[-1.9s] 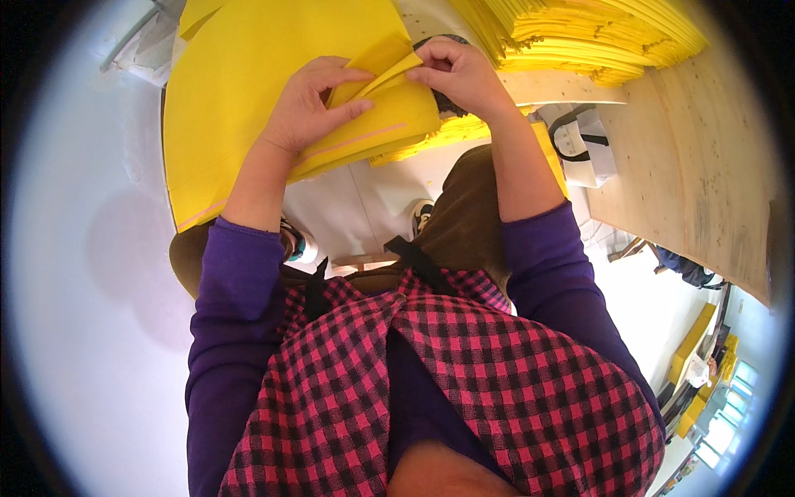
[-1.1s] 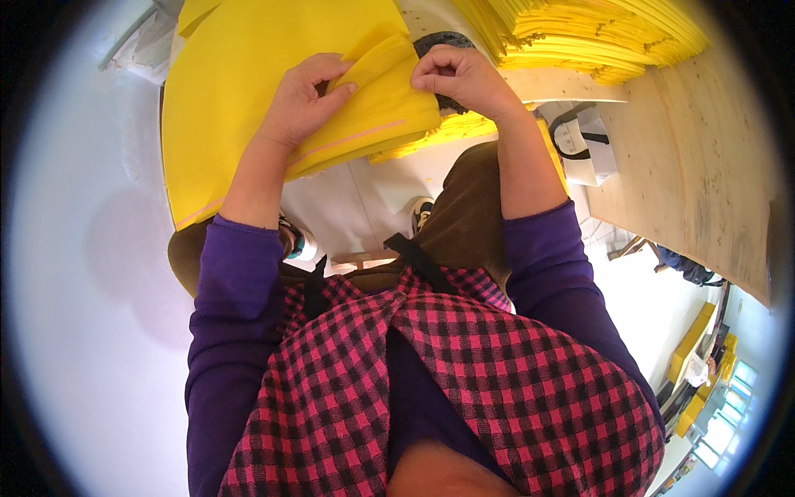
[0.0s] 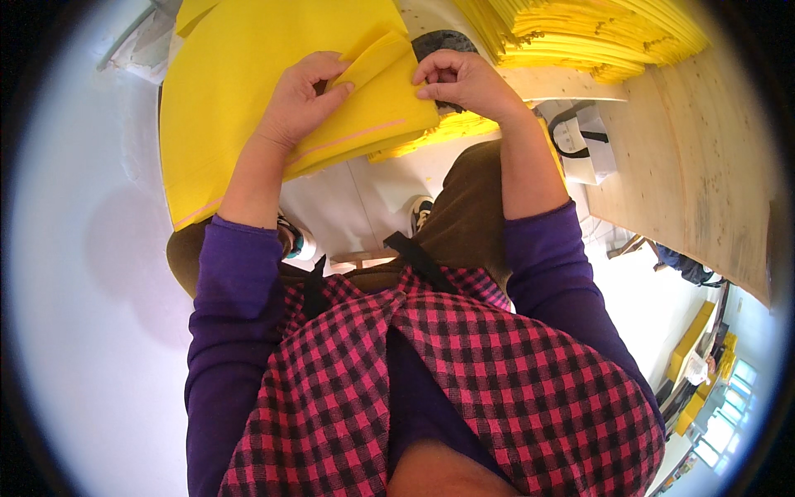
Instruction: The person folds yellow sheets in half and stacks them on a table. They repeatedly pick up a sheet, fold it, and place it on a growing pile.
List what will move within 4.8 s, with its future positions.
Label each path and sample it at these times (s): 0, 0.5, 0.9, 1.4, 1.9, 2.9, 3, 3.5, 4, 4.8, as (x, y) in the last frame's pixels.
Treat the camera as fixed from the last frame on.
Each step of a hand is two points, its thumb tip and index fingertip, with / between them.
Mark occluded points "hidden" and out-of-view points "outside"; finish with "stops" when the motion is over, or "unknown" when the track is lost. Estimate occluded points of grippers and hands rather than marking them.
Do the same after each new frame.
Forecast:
left hand: (348, 89)/(353, 72) (356, 99)/(360, 75) (352, 93)/(356, 70) (349, 91)/(356, 70) (364, 103)/(368, 74) (349, 92)/(354, 72) (349, 92)/(355, 71) (351, 91)/(355, 71) (361, 102)/(363, 71) (348, 90)/(352, 72)
right hand: (418, 91)/(417, 83) (409, 66)/(411, 60) (419, 70)/(418, 61) (414, 85)/(416, 79) (408, 65)/(411, 62) (420, 93)/(422, 86) (416, 94)/(418, 88) (414, 82)/(418, 79) (403, 62)/(406, 56) (413, 91)/(413, 84)

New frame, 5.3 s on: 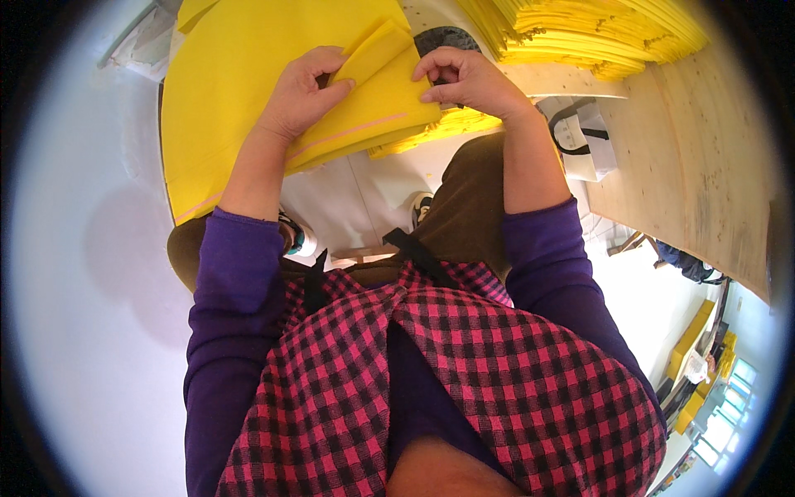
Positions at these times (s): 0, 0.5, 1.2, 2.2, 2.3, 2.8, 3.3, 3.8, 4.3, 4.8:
left hand: (349, 85)/(354, 66) (349, 84)/(355, 67) (348, 84)/(353, 67) (347, 87)/(353, 69) (347, 88)/(353, 70) (357, 95)/(359, 69) (344, 89)/(353, 66) (342, 90)/(353, 67) (358, 102)/(364, 70) (353, 97)/(364, 67)
right hand: (422, 94)/(419, 80) (417, 83)/(419, 80) (445, 74)/(458, 72) (417, 84)/(419, 79) (419, 80)/(421, 77) (403, 60)/(406, 56) (416, 54)/(418, 48) (415, 87)/(416, 82) (401, 65)/(404, 61) (397, 56)/(400, 52)

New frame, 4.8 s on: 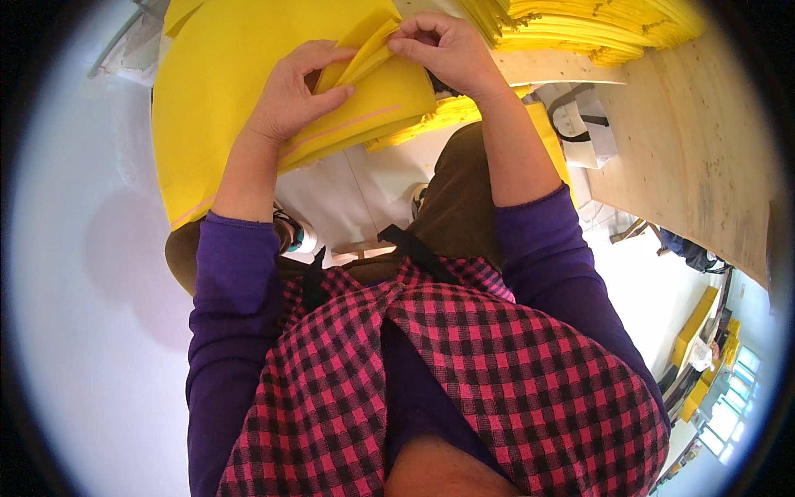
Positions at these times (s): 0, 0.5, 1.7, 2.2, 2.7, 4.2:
bunch of yellow sheets: (267, 47) (268, 47) (255, 50) (246, 58) (241, 63) (259, 60)
left hand: (346, 89)/(356, 57) (337, 83)/(349, 54) (268, 129)/(274, 80) (167, 189)/(178, 157) (154, 172)/(156, 161) (151, 137)/(163, 134)
right hand: (390, 45)/(392, 40) (410, 49)/(413, 7) (391, 50)/(385, 39) (397, 42)/(393, 32) (399, 25)/(394, 18) (412, 47)/(431, 20)

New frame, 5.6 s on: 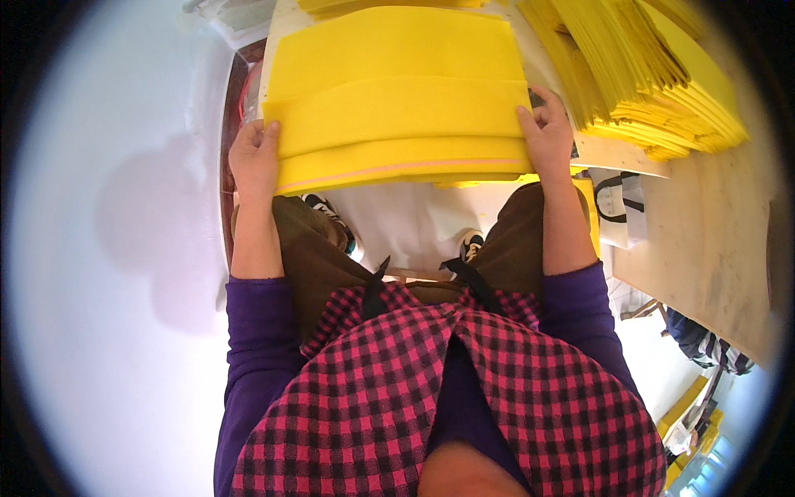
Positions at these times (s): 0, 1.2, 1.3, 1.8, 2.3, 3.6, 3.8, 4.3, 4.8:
left hand: (274, 124)/(271, 124) (277, 120)/(278, 120) (278, 120)/(279, 121) (268, 110)/(256, 93) (431, 101)/(404, 68) (365, 114)/(333, 82) (363, 112)/(332, 81) unknown
right hand: (520, 110)/(533, 91) (354, 110)/(380, 66) (385, 106)/(415, 65) unknown

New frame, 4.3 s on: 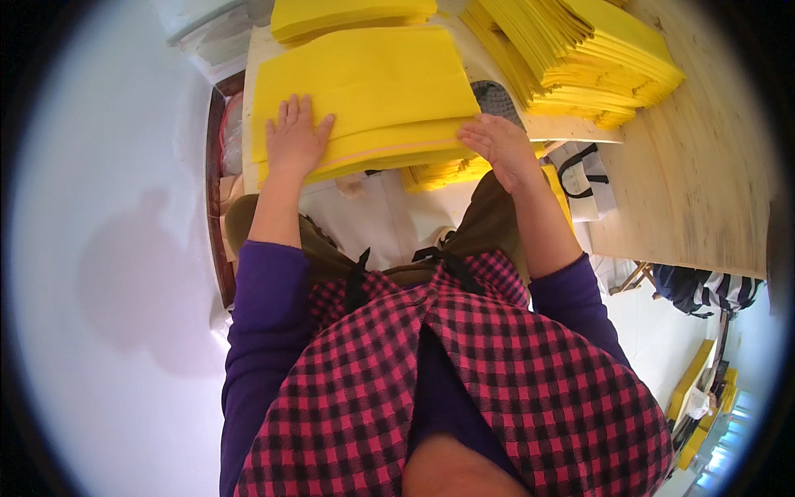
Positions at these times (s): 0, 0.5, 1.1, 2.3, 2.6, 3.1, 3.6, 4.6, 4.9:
right hand: (484, 118)/(475, 116) (478, 94)/(463, 100) (464, 92)/(458, 92) (457, 53)/(455, 61) (445, 50)/(447, 54) (445, 41)/(448, 39) (449, 43)/(445, 39) (453, 67)/(450, 67) (453, 66)/(447, 64)

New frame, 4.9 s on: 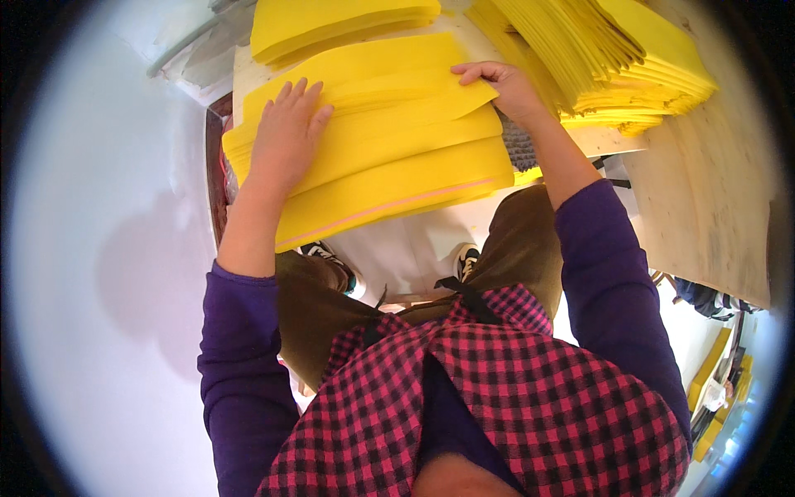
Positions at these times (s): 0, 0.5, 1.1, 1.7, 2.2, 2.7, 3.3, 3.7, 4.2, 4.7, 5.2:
right hand: (468, 82)/(460, 80) (497, 54)/(475, 53) (484, 52)/(467, 58) (337, 129)/(359, 84) unknown

